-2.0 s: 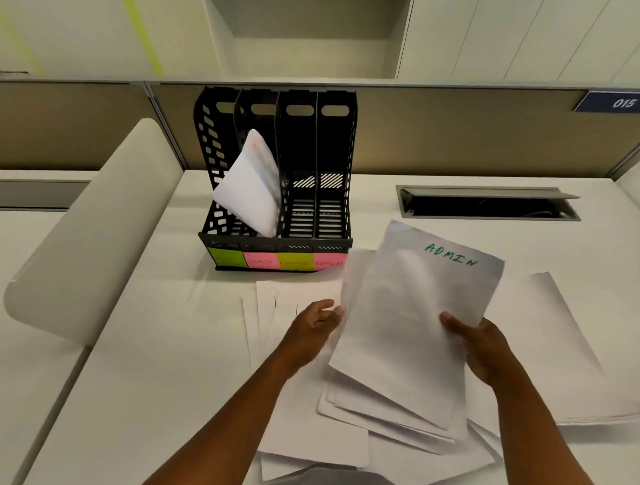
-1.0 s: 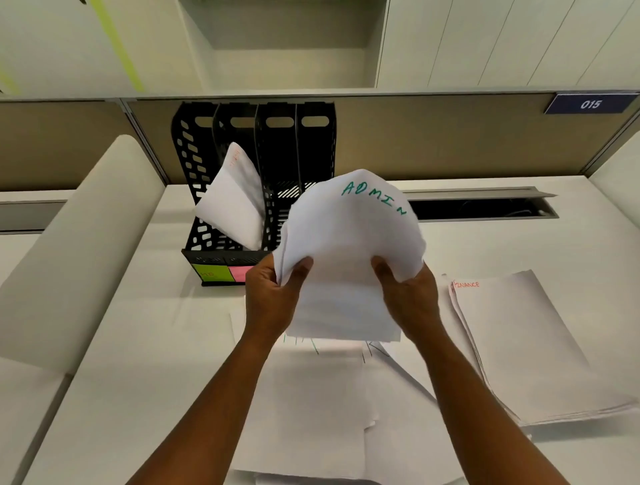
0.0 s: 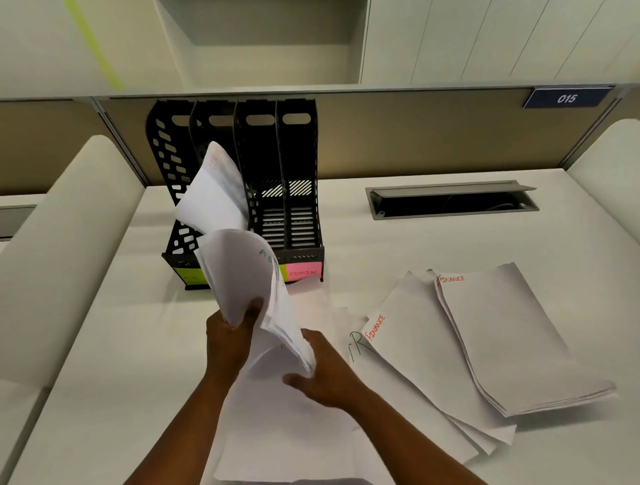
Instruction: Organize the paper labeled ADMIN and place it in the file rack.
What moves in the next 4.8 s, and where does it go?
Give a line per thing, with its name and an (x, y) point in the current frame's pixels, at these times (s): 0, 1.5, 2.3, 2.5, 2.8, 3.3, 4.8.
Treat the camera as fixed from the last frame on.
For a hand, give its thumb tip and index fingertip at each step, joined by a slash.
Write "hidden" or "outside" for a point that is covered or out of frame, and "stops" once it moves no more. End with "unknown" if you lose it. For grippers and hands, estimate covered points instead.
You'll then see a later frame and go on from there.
white paper stack labeled ADMIN: (258, 295) (312, 369) (319, 355) (309, 349) (305, 287) (294, 277) (346, 323)
left hand: (259, 306)/(252, 300) (289, 348)/(283, 337) (269, 328)/(274, 325) (275, 321)/(273, 318) (275, 285)/(270, 284) (282, 300)/(266, 288) (302, 304)/(306, 310)
right hand: (284, 375)/(298, 328) (307, 318)/(312, 314) (346, 317)/(362, 308) (332, 321)/(338, 309) (329, 286)/(341, 274) (320, 305)/(327, 287) (388, 303)/(385, 308)

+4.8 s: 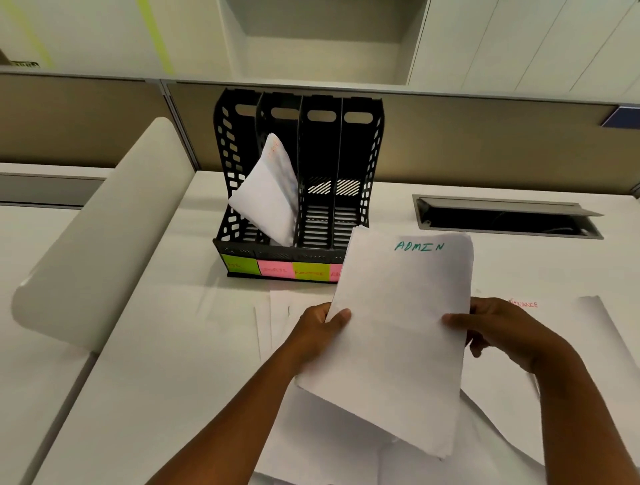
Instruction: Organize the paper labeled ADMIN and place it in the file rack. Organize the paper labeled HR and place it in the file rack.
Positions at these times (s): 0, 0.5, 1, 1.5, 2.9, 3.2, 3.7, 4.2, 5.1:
white paper stack labeled ADMIN: (395, 335) (435, 277) (392, 173) (392, 172) (351, 189) (348, 192) (344, 197) stops
white paper stack labeled HR: (315, 425) (315, 425) (315, 425) (315, 425) (315, 425) (315, 425) (315, 425) (315, 425) (342, 406)
left hand: (349, 308)/(351, 314) (338, 325)/(343, 328) (327, 345)/(334, 345) (318, 349)/(324, 348) (316, 346)/(321, 347) (315, 348)/(322, 348) (319, 335)/(324, 336) (317, 322)/(316, 316) (294, 342)/(284, 339)
right hand: (445, 321)/(441, 325) (482, 279)/(476, 285) (437, 187)/(424, 197) (439, 180)/(428, 194) (366, 213)/(360, 221) (360, 223)/(359, 226) (355, 226)/(361, 228) (371, 234)/(373, 233) (381, 345)/(390, 336)

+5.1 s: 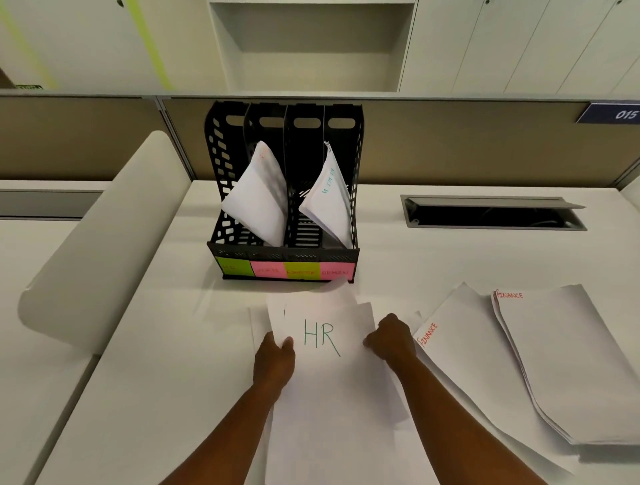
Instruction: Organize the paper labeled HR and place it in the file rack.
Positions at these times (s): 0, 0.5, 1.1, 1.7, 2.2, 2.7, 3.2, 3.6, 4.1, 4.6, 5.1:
white paper stack labeled HR: (328, 390) (356, 369) (339, 355) (350, 360) (356, 370) (371, 345) (377, 356) (363, 370) (307, 361) (276, 371) (274, 369)
single white sheet labeled HR: (412, 445) (412, 445) (412, 445) (412, 445) (412, 445) (412, 445) (412, 445) (412, 445) (412, 445) (371, 413) (388, 374)
left hand: (287, 338)/(278, 335) (285, 332)/(290, 350) (294, 320)/(296, 317) (278, 345)/(272, 337) (302, 338)/(305, 330) (275, 344)/(275, 328) (301, 365)/(262, 351) (301, 353)/(273, 348) (277, 329)/(269, 323) (245, 340)/(237, 332) (238, 341)/(230, 337)
right hand: (371, 338)/(380, 330) (403, 306)/(400, 307) (363, 315)/(375, 304) (381, 322)/(382, 317) (371, 323)/(386, 313) (398, 307)/(409, 295) (399, 315)/(408, 304) (388, 324)/(397, 312) (367, 310)/(373, 310) (381, 343)/(400, 329) (394, 320)/(389, 310)

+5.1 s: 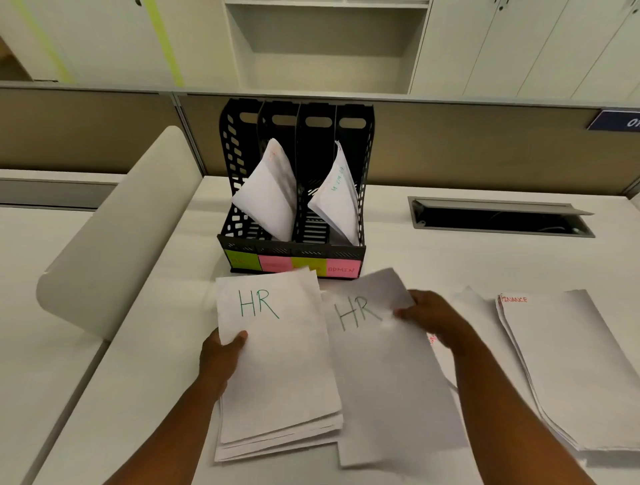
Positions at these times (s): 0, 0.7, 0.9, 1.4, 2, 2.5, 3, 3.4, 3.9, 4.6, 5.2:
white paper stack labeled HR: (278, 360) (314, 412) (314, 381) (322, 346) (326, 268) (320, 270) (323, 281) (324, 285) (296, 272) (226, 157) (220, 149)
single white sheet labeled HR: (390, 370) (316, 321) (309, 349) hidden hidden hidden hidden hidden hidden hidden hidden
left hand: (243, 332)/(236, 328) (278, 325)/(284, 329) (255, 305)/(285, 326) (291, 315)/(289, 308) (302, 270)/(282, 254) (297, 264)/(280, 254) (300, 285)/(289, 278) (301, 289)/(290, 280) (278, 270)/(270, 260) (228, 195)/(227, 182) (234, 157)/(248, 158)
right hand: (398, 317)/(393, 307) (354, 290)/(353, 284) (348, 317)/(349, 310) (348, 319)/(364, 306) (350, 275)/(361, 268) (346, 272)/(352, 269) (337, 303)/(348, 296) (344, 307)/(352, 301) (327, 266)/(330, 280) (245, 160)/(240, 169) (233, 175)/(235, 166)

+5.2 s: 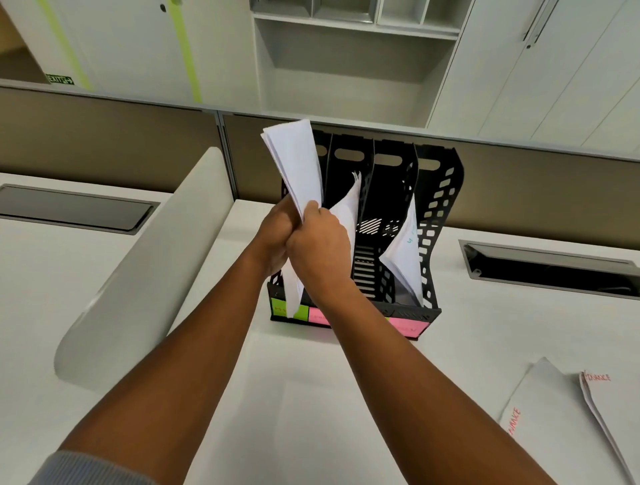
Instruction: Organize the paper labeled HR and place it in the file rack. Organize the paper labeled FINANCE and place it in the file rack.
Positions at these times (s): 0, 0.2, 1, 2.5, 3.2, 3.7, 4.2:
white paper stack labeled HR: (298, 195) (298, 180) (302, 212) (282, 225) stops
white paper stack labeled FINANCE: (615, 420) (615, 420) (615, 420) (615, 420) (618, 453) (612, 456) (529, 434)
left hand: (308, 202)/(325, 204) (307, 189)/(324, 190) (285, 206)/(300, 213) (433, 389)/(433, 386) (542, 446)/(534, 450) (518, 430)/(515, 435) (473, 386)/(467, 385)
right hand: (310, 226)/(309, 214) (306, 212)/(310, 189) (293, 258)/(306, 246) (462, 380)/(456, 371) (602, 441)/(612, 428) (620, 444)/(617, 436) (552, 421)/(545, 421)

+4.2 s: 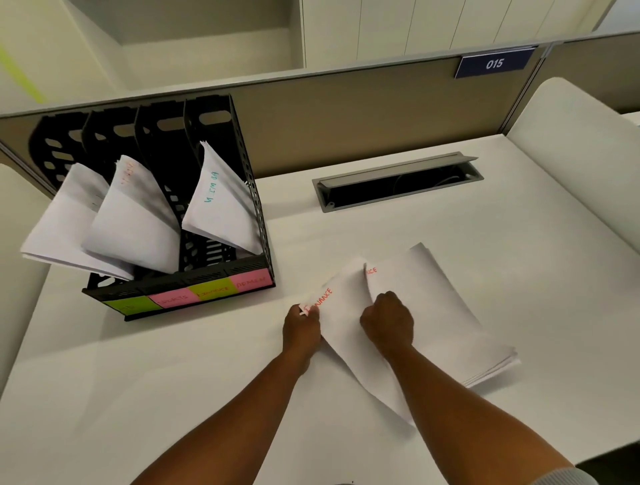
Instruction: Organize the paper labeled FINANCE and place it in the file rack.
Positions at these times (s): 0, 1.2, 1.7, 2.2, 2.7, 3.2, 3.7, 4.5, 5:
white paper stack labeled FINANCE: (430, 320) (337, 351) (319, 347) (319, 353) (319, 338) (315, 347) (307, 350) (317, 344) (313, 343)
left hand: (313, 307)/(312, 308) (272, 321)/(274, 319) (238, 325)/(237, 327) (240, 321)/(242, 320) (230, 322)/(228, 317) (234, 320)/(234, 319) (222, 320)/(208, 316) (231, 305)/(240, 305) (264, 313)/(260, 305)
right hand: (380, 309)/(378, 311) (356, 319)/(359, 311) (366, 308)/(362, 303) (341, 324)/(340, 315) (344, 310)/(351, 309) (334, 315)/(343, 310) (349, 311)/(346, 320) (331, 316)/(337, 294) (310, 309)/(324, 292)

